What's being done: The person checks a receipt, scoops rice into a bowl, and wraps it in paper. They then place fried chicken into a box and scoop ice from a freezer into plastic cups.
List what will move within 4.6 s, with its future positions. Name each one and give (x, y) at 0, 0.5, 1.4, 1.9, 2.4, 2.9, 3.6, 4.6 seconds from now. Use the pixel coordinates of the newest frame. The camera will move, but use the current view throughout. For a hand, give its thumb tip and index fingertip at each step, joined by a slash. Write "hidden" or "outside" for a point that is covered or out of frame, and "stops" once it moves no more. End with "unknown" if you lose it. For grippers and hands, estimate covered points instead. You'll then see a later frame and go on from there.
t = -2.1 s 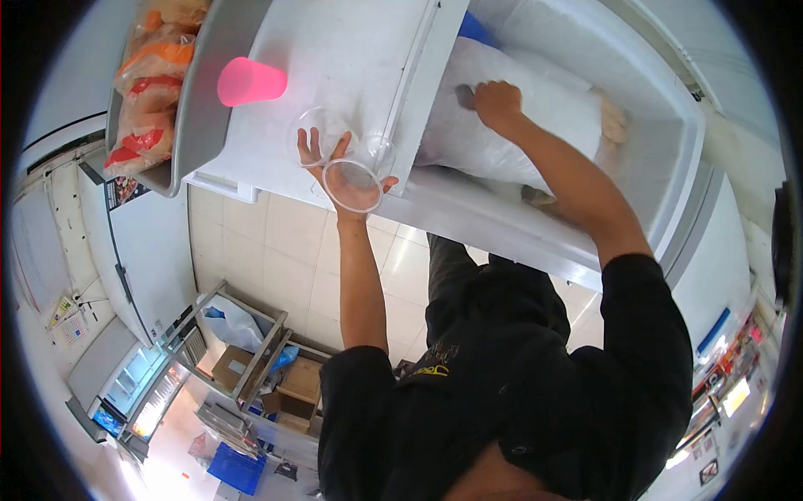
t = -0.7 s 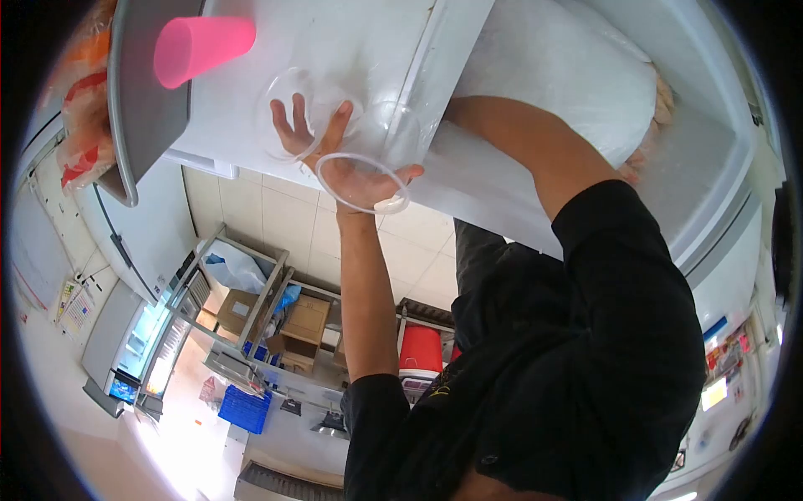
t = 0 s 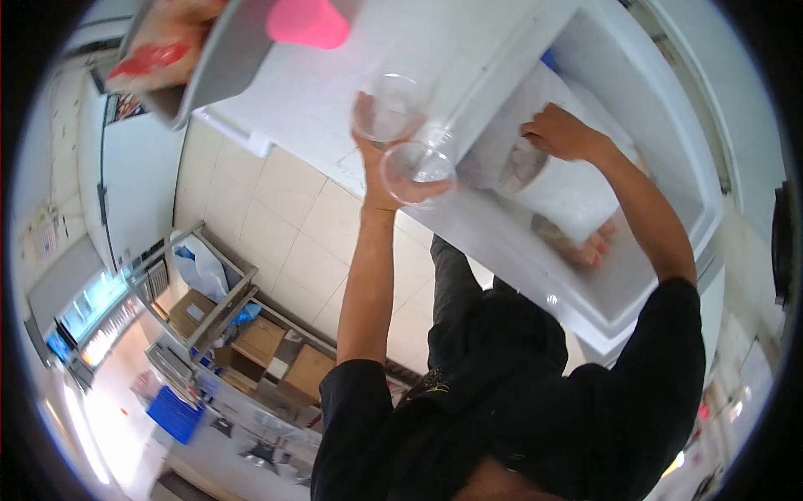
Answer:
clear plastic cup: (419, 167) (418, 160) (382, 118) stops
clear plastic cup: (390, 108) (383, 104) (338, 101) stops
metal ice scoop: (523, 163) (442, 56) (503, 184) (518, 192) (589, 260) (622, 264) (637, 274) (621, 271)
plastic bag of ice: (558, 163) (558, 163) (558, 163) (542, 145) (588, 177) (626, 251) (619, 256) (613, 249)
left hand: (460, 189)/(418, 118) (451, 182)/(411, 118) (504, 164)/(491, 140) (458, 118)/(441, 116) (536, 164)/(537, 185) (637, 251)/(637, 266) (645, 288)/(624, 295) (623, 278)/(616, 280)
right hand: (532, 139)/(529, 136) (484, 53)/(491, 40) (524, 190)/(516, 170) (539, 206)/(534, 192) (592, 267)/(592, 256) (621, 284)/(624, 279) (640, 278)/(645, 273) (629, 277)/(637, 261)

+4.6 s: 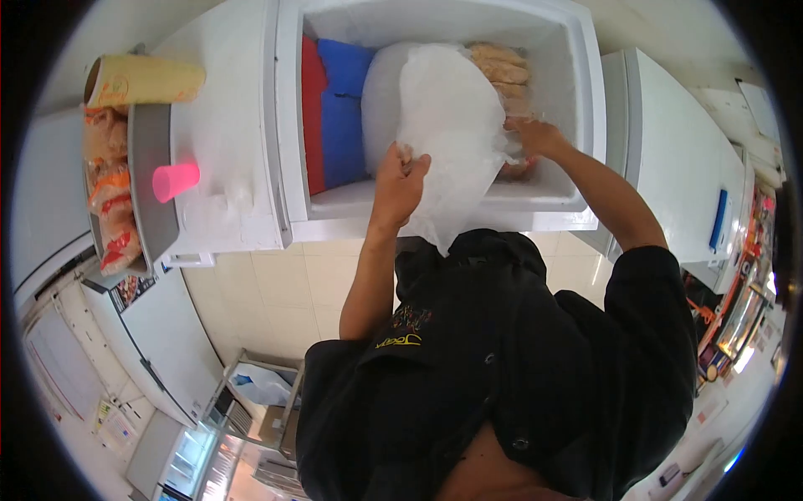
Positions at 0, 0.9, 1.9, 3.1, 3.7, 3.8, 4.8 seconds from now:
metal ice scoop: (509, 145) (511, 115) (509, 111) (490, 136) (497, 151) (496, 149) (513, 171)
left hand: (426, 154)/(418, 161) (427, 139)/(429, 149) (429, 154)/(426, 146) (433, 189)/(401, 159) (432, 223)/(401, 195) (437, 223)/(408, 199) (468, 236)/(465, 228)
right hand: (520, 143)/(517, 125) (532, 123)/(531, 111) (524, 116)/(525, 116) (502, 130)/(502, 129) (515, 145)/(512, 137) (513, 148)/(506, 136) (496, 151)/(496, 145)

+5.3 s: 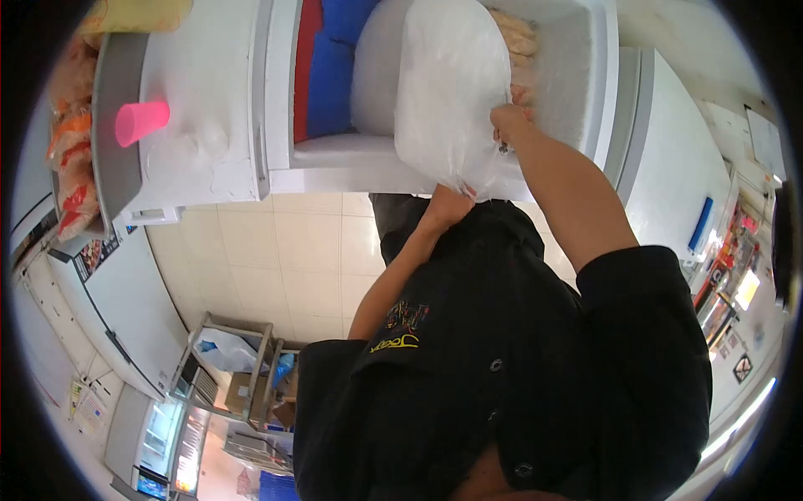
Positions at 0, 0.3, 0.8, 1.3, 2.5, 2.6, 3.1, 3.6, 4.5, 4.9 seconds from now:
clear plastic cup: (210, 140) (210, 140) (210, 140) (210, 140) (210, 140) (205, 151) (436, 140) (233, 98) (199, 88) (199, 88)
metal ice scoop: (504, 140) (504, 127) (503, 106) (499, 105) (530, 100) (536, 107) (512, 143) (554, 122) (503, 112) (497, 115)
plastic bag of ice: (452, 94) (439, 91) (456, 78) (474, 80) (459, 91) (459, 91) (459, 91) (459, 91) (452, 85) (453, 85)
left hand: (473, 195)/(471, 190) (471, 202)/(465, 197) (453, 44)/outside (517, 38)/(508, 11) (218, 158)/(181, 198) (222, 148)/(184, 186) (470, 153)/(438, 110) (265, 79)/(214, 90) (466, 70)/(417, 36) (376, 88)/(353, 83)
right hand: (491, 109)/(493, 120) (492, 114)/(492, 123) (503, 116)/(500, 123) (503, 115)/(498, 124) (544, 119)/(548, 136) (553, 123)/(555, 143) (547, 146)/(561, 152) (571, 134)/(578, 140) (505, 136)/(504, 138) (507, 144)/(507, 142)

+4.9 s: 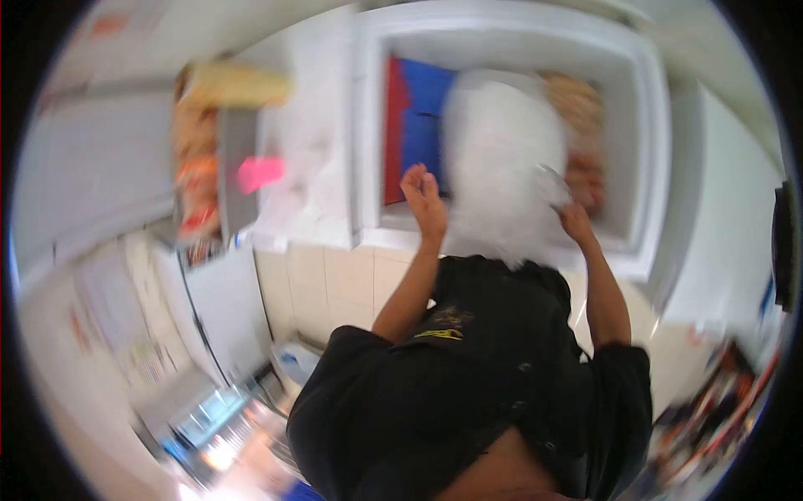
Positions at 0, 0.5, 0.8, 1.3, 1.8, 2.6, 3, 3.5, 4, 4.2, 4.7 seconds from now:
clear plastic cup: (314, 150) (314, 150) (314, 150) (314, 150) (314, 150) (314, 150) (314, 150) (340, 153) (513, 198) (526, 205) (535, 214)
clear plastic cup: (287, 197) (278, 209) (355, 219) (409, 209) (296, 212) stops
metal ice scoop: (552, 187) (543, 181) (466, 204) (434, 209) (339, 164) (551, 145) (551, 211) (485, 180) (552, 207) (564, 228) (565, 225)
left hand: (427, 178)/(413, 171) (288, 203)/(259, 216) (365, 223)/(324, 220) (413, 224)/(369, 204) (297, 211)/(275, 227) (367, 213)/(349, 217) (339, 145)/(304, 178) (360, 151)/(315, 151) (529, 208)/(512, 171) (537, 213)/(529, 179) (539, 232)/(542, 189)
right hand: (560, 214)/(561, 212) (563, 190)/(578, 212) (491, 205)/(515, 217) (450, 204)/(478, 214) (355, 159)/(385, 164) (568, 162)/(578, 166) (566, 222)/(569, 225) (517, 206)/(531, 214) (584, 236)/(592, 237) (593, 260)/(599, 258) (596, 232)/(604, 233)

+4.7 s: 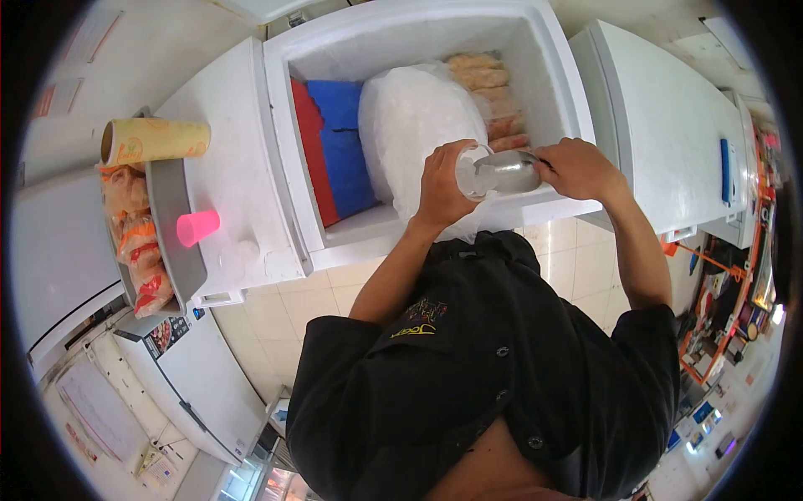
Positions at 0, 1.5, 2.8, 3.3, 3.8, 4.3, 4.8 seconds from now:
clear plastic cup: (476, 172) (236, 200) stops
clear plastic cup: (240, 256) (240, 256) (392, 189) (390, 184) (321, 219) (286, 271) (312, 321)
metal ice scoop: (508, 172) (474, 151) (427, 170) (444, 159) (489, 133) (480, 133) (471, 134)
plastic bag of ice: (427, 140) (427, 140) (427, 140) (427, 140) (427, 140) (427, 140) (391, 161)
left hand: (485, 188)/(474, 144) (271, 201)/(249, 216) (408, 196)/(363, 177) (415, 191)/(367, 169) (345, 214)/(296, 211) (299, 267)/(258, 275) (317, 311)/(286, 317)
right hand: (540, 167)/(548, 167) (496, 156)/(504, 160) (470, 154)/(476, 149) (483, 147)/(497, 145) (515, 137)/(517, 131) outside (376, 204)/(357, 166)

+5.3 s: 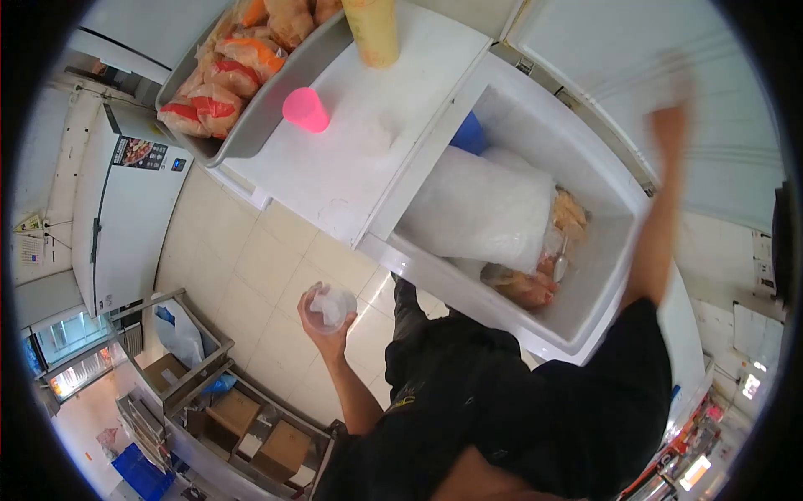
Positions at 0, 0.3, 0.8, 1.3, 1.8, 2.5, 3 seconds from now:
clear plastic cup: (373, 134) (373, 134) (374, 136) (376, 139) outside outside outside
clear plastic cup: (330, 308) (321, 295) (277, 263) (287, 319) (508, 469) outside outside
white chest freezer lid: (659, 100) (664, 95) (538, 206) (544, 199) (544, 199) hidden hidden
left hand: (360, 311)/(314, 288) (353, 297)/(306, 271) (305, 279)/(272, 242) (315, 331)/(283, 299) (497, 471)/(521, 468) outside outside

